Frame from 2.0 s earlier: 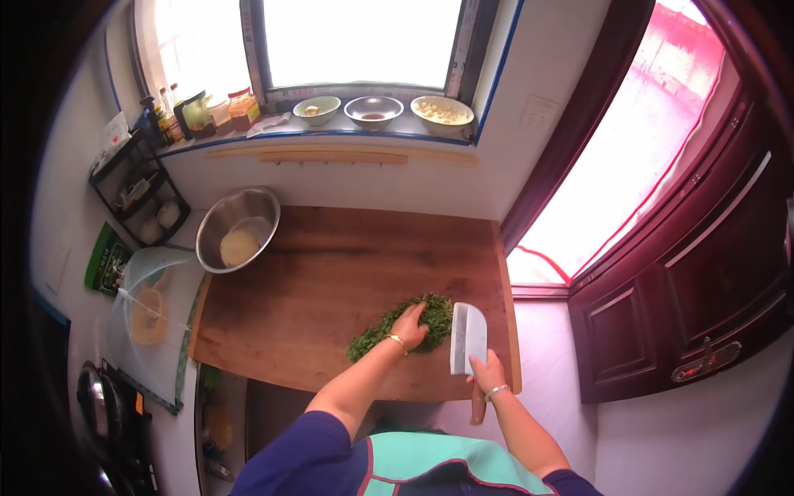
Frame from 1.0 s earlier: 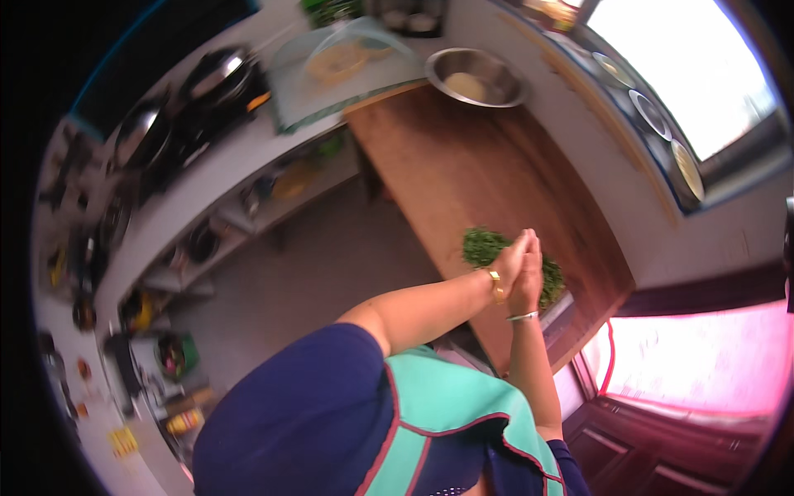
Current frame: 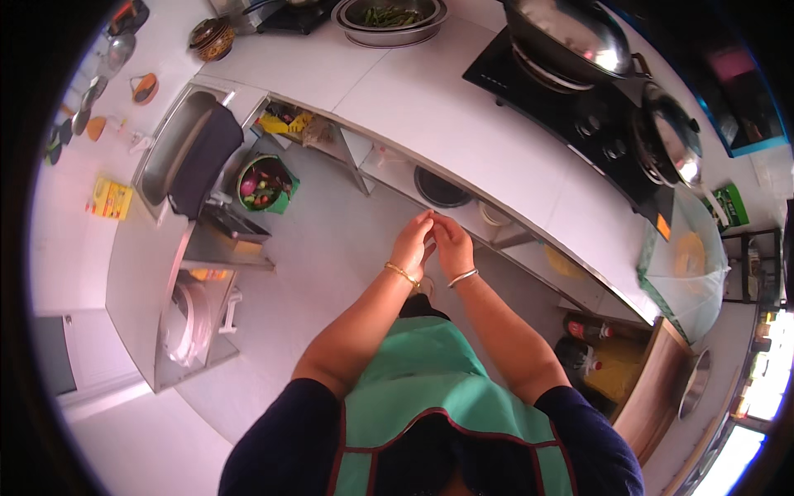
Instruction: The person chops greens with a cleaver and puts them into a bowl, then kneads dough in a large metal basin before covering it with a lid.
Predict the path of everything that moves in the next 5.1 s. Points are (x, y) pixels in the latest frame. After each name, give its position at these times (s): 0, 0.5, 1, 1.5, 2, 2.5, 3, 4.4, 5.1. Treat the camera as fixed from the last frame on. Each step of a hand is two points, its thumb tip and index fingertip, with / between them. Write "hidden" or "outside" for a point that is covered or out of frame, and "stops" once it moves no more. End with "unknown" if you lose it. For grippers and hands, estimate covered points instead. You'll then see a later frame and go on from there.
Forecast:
small steel bowl: hidden hidden (389, 134) (389, 134) (390, 132) (449, 183) (583, 326) (619, 464) (619, 464)
left hand: (428, 222)/(434, 214) (382, 179)/(389, 172) (380, 181)/(387, 173) (374, 176)/(380, 168) (361, 186)/(366, 179) (353, 196)/(357, 192) (541, 309)/(548, 284) (605, 452)/(614, 442) (609, 493)/(617, 490)
right hand: (438, 227)/(431, 218) (394, 178)/(392, 172) (390, 182)/(388, 175) (391, 172)/(391, 165) (399, 144)/(402, 136) (397, 164)/(397, 158) (546, 371)/(555, 366) outside outside

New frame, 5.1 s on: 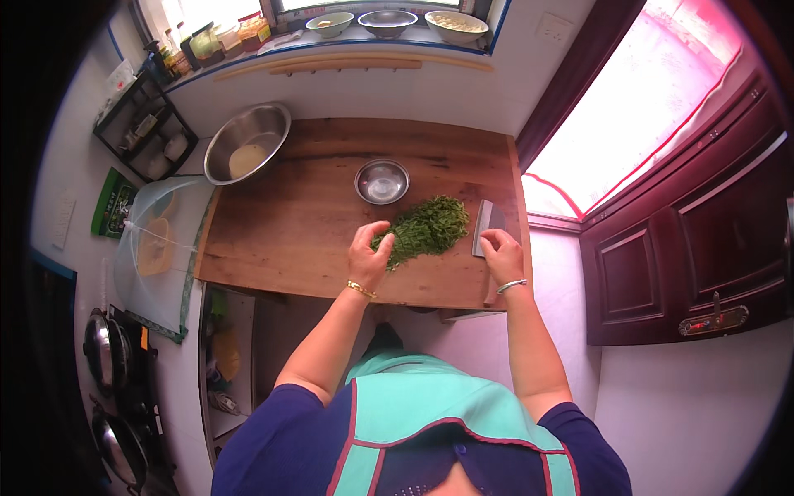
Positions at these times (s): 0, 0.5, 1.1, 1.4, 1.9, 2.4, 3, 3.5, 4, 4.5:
steel cleaver with wooden handle: (488, 226) (491, 235) (484, 240) (461, 254) (448, 273) (407, 222) (401, 212) (400, 214) (411, 234) (485, 209)
chopped leafy greens: (422, 229) (422, 229) (431, 224) (435, 221) (430, 221) (399, 186) (390, 181) (388, 182) (392, 178) (429, 212)
right hand: (483, 240)/(486, 233) (482, 261)/(487, 247) (488, 277)/(501, 262) (455, 287)/(471, 268) (433, 304)/(448, 283) (395, 246)/(406, 226) (398, 240)/(402, 226) (401, 240)/(403, 225) (432, 269)/(429, 252) (494, 233)/(500, 228)

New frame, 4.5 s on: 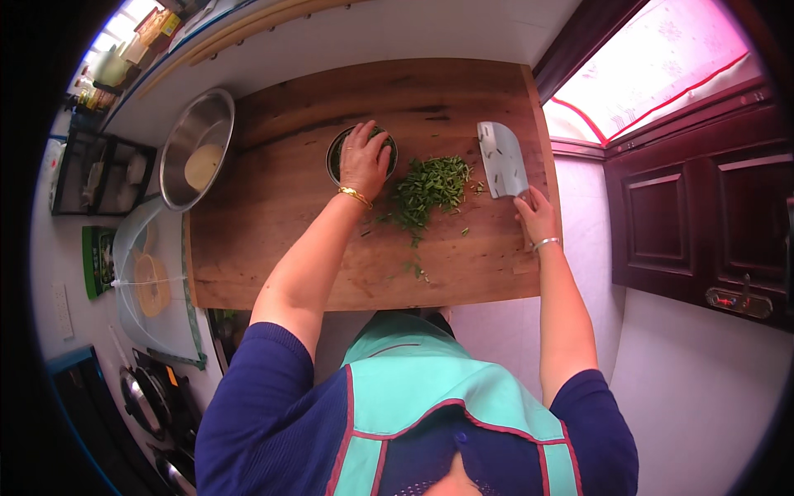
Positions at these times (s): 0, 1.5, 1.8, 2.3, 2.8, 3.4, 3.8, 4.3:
steel cleaver with wooden handle: (504, 166) (445, 196) (401, 200) (401, 224) (451, 245) (477, 213) (474, 191) (483, 193)
chopped leafy greens: (432, 186) (423, 181) (376, 160) (374, 143) (380, 144) (344, 151) (360, 157) (373, 116)
small steel bowl: (361, 155) (363, 153) (363, 153) (364, 154) (369, 152) (355, 157) (361, 158) (373, 117)
left hand: (387, 149)/(382, 132) (452, 200)/(410, 160) (399, 174)/(375, 143) (381, 152)/(365, 138) (391, 155)/(368, 128) (395, 155)/(395, 141) (343, 187)/(348, 187) (352, 135)/(356, 136)
right hand: (517, 199)/(523, 188) (444, 246)/(455, 224) (403, 221)/(410, 203) (428, 256)/(432, 236) (479, 290)/(481, 268) (495, 254)/(501, 237) (489, 230)/(496, 214) (494, 231)/(502, 219)

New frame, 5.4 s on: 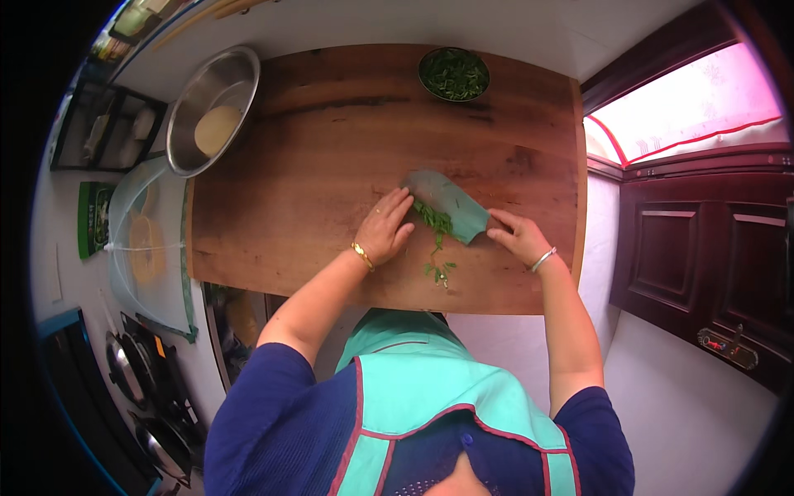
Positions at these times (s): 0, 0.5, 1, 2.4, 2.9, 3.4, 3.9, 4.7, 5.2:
steel cleaver with wooden handle: (453, 208) (504, 211) (516, 222) (460, 255) (450, 270) (489, 153) (480, 125) (486, 75) (469, 67)
left hand: (409, 225)/(410, 198) (392, 108)/(381, 84) (429, 250)/(435, 203) (412, 253)/(398, 219) (443, 263)/(419, 231) (499, 180)/(482, 124) (483, 75)/(484, 55) (432, 26)/(448, 32) (419, 23)/(450, 43)
right hand: (492, 233)/(491, 213) (526, 255)/(529, 239) (532, 262)/(536, 246) (498, 280)/(501, 258) (453, 307)/(462, 288) (483, 213)/(485, 192) (485, 163)/(490, 152) (500, 129)/(500, 115) (488, 111)/(496, 99)

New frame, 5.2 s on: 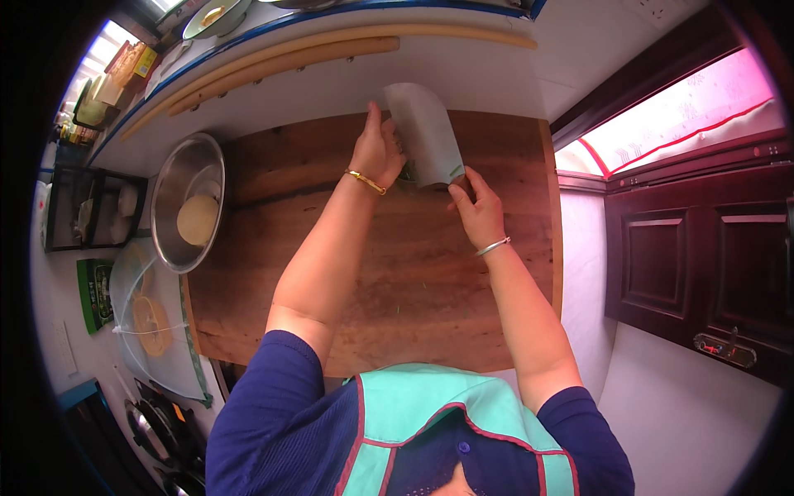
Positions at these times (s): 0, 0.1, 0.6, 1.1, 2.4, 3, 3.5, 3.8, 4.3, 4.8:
steel cleaver with wooden handle: (428, 140) (441, 136) (450, 172) (480, 155) (525, 198) (535, 203) stops
chopped leafy greens: (407, 171) (407, 171) (407, 171) (434, 146) (429, 222) (344, 203) (338, 242) (364, 317) (362, 380) (368, 413)
small steel bowl: (408, 174) (408, 174) (408, 174) (431, 147) (429, 223) (344, 204) (338, 243) (364, 317) (362, 380) (368, 413)
left hand: (369, 102)/(407, 112) (370, 103)/(403, 118) (407, 122)/(408, 116) (418, 127)/(415, 109) (389, 228)/(393, 216) (327, 238)/(329, 218) (323, 267)/(322, 250) (348, 329)/(343, 308) (351, 378)/(346, 359) (360, 405)/(355, 387)
right hand: (452, 188)/(460, 169) (458, 183)/(465, 167) (468, 215)/(461, 205) (486, 212)/(495, 197) (522, 227)/(533, 211) (396, 143)/(403, 118) (376, 259)/(365, 227) (407, 260)/(398, 237) (402, 286)/(394, 261) (425, 298)/(428, 274)

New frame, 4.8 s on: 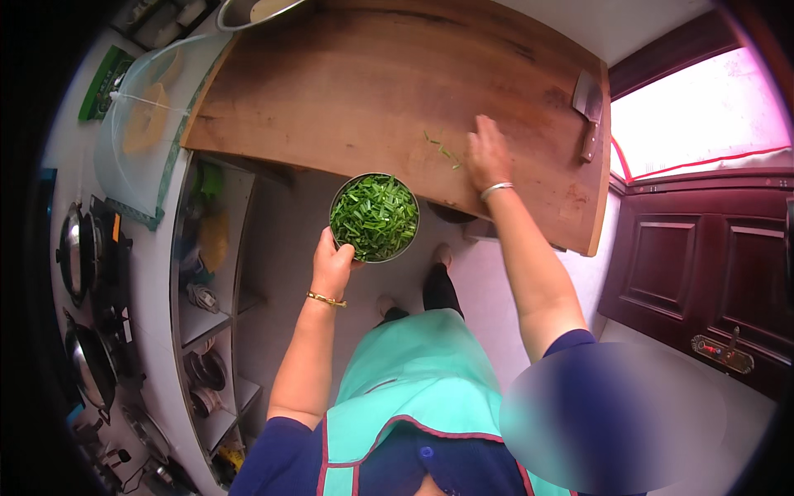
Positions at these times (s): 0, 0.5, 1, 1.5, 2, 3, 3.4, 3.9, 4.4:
chopped leafy greens: (373, 217) (389, 239) (376, 248) (427, 148) (232, 252) (175, 449) (174, 441) (164, 430) (164, 430)
small steel bowl: (373, 218) (388, 240) (379, 246) (435, 149) (231, 252) (173, 449) (172, 441) (164, 434) (164, 434)
left hand: (349, 250)/(351, 227) (366, 258)/(365, 241) (362, 263)/(361, 248) (414, 173)/(418, 152) (243, 278)/(239, 254) (186, 449)/(185, 444) (186, 444)/(185, 438) (190, 464)/(191, 457) outside
right hand: (474, 137)/(483, 119) (425, 125)/(423, 120) (371, 215)/(367, 220) (459, 115)/(435, 103) (169, 284)/(156, 293) (161, 449)/(161, 456) (159, 443)/(159, 448) (167, 467)/(166, 469) outside

